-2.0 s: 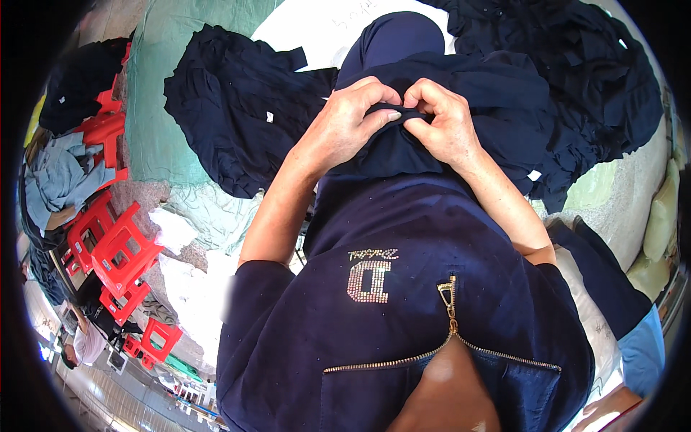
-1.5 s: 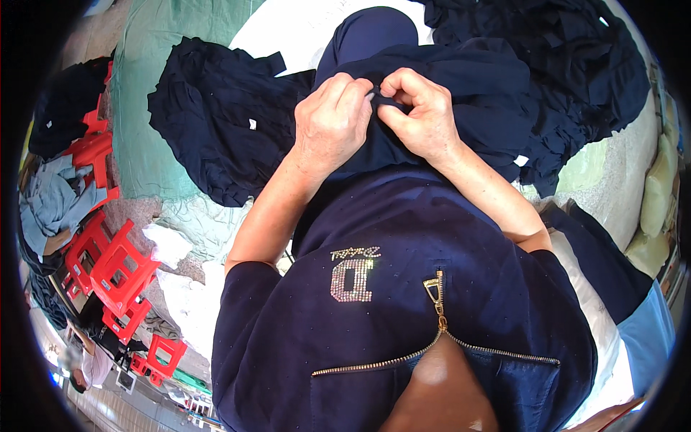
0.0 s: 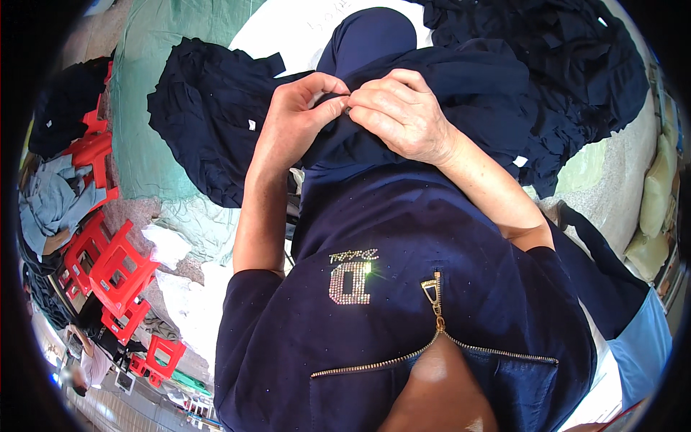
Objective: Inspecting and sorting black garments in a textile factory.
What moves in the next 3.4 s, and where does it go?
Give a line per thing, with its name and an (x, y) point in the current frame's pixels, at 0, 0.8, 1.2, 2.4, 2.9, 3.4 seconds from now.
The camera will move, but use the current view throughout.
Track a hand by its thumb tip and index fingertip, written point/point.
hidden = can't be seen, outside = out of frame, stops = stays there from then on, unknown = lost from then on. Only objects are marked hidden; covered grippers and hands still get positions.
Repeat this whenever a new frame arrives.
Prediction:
black button-up garment: (443, 97) (441, 99) (443, 99) (587, 60) (560, 53) (560, 53)
left hand: (347, 98)/(345, 94) (349, 124)/(350, 107) (356, 122)/(351, 108) (292, 124)/(278, 117) (270, 145)/(256, 143) (236, 116)/(212, 137)
right hand: (362, 117)/(355, 110) (367, 117)/(363, 108) (378, 117)/(370, 111) (623, 48)/(614, 30) (657, 178)/(656, 163) (617, 98)/(622, 101)

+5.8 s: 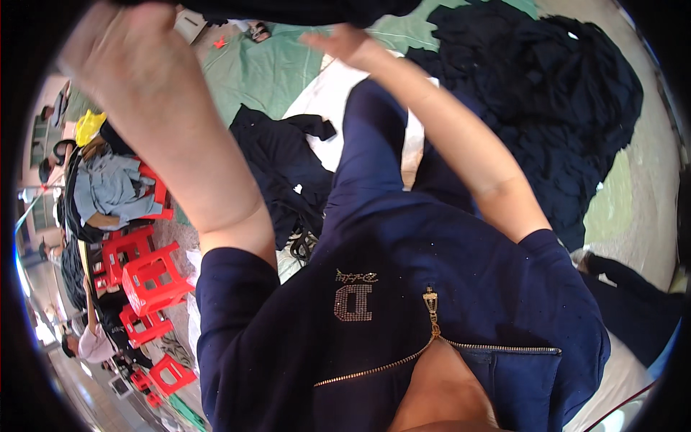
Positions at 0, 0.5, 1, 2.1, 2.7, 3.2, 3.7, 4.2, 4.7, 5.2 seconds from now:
black button-up garment: hidden (418, 162) (412, 170) (412, 170) (412, 170) (393, 153) (399, 148) stops
eyeglasses: hidden hidden hidden (350, 136) (331, 250) (344, 256) (357, 261) (352, 262) (346, 264) hidden
right hand: (292, 46)/(304, 18) (487, 224)/(490, 213) (594, 102)/(576, 21) (648, 148)/(654, 116) (415, 127)/(395, 115) (431, 130)/(418, 125) (433, 126)/(422, 123) (434, 124)/(426, 122) (436, 121)/(428, 118) (430, 119)/(428, 116)

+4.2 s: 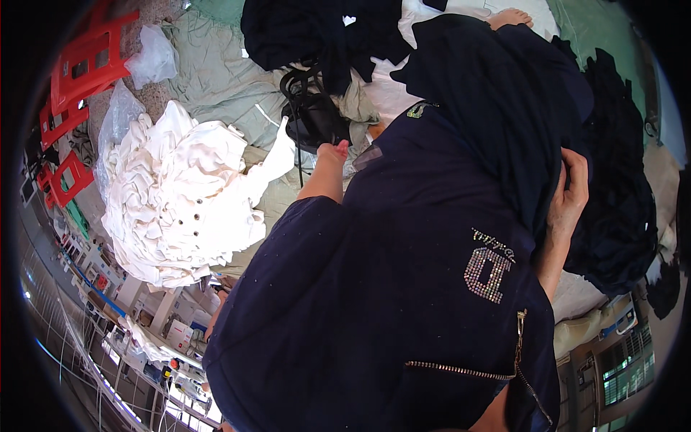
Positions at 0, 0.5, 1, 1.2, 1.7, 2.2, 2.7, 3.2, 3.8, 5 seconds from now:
black button-up garment: (497, 103) (496, 103) (496, 99) (493, 98) (479, 119) (492, 135) (512, 140) (502, 137) (499, 152) (499, 148)
left hand: (328, 147)/(336, 143) (316, 143)/(320, 137) (331, 149)/(334, 149) (346, 157)/(347, 164) (343, 39)/(344, 35) (470, 31)/(494, 21) (427, 95)/(454, 84) (483, 103)/(508, 98) (554, 129)/(554, 119) (550, 123)/(545, 114)
right hand: (562, 159)/(560, 148) (564, 157)/(563, 146) (564, 150)/(563, 144) (560, 143)/(558, 138) (559, 178)/(562, 163) (568, 236)/(572, 231) (510, 152)/(531, 137) (447, 176)/(452, 170) (542, 166)/(553, 164) (540, 137)/(552, 142)

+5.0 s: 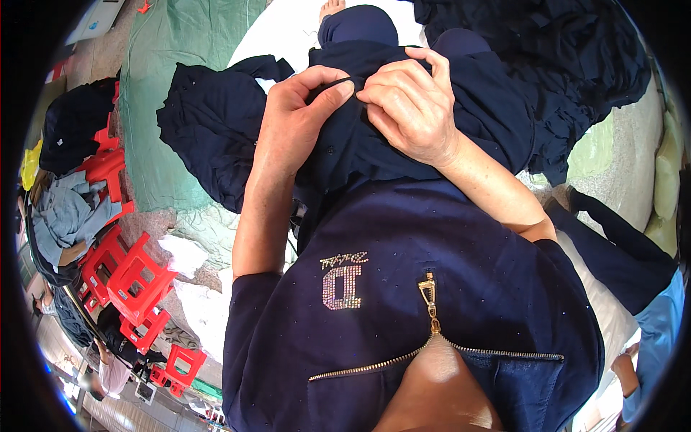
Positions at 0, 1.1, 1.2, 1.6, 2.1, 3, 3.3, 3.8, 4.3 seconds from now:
left hand: (350, 88)/(350, 83) (351, 110)/(347, 97) (349, 109)/(347, 96) (351, 99)/(349, 89) (317, 99)/(311, 91) (321, 104)/(327, 102) (326, 107)/(333, 103) (323, 102)/(330, 99) (337, 116)/(335, 104)
right hand: (367, 100)/(367, 96) (374, 104)/(378, 94) (375, 103)/(379, 93) (375, 96)/(378, 92) (371, 116)/(341, 113) (351, 119)/(352, 116) (352, 114)/(353, 111) stops

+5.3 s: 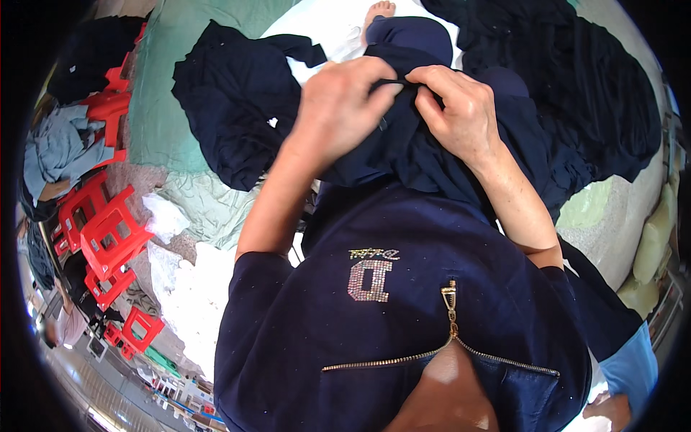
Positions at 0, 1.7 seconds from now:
left hand: (383, 89)/(377, 77) (365, 108)/(368, 111)
right hand: (424, 87)/(422, 84) (385, 119)/(386, 117)

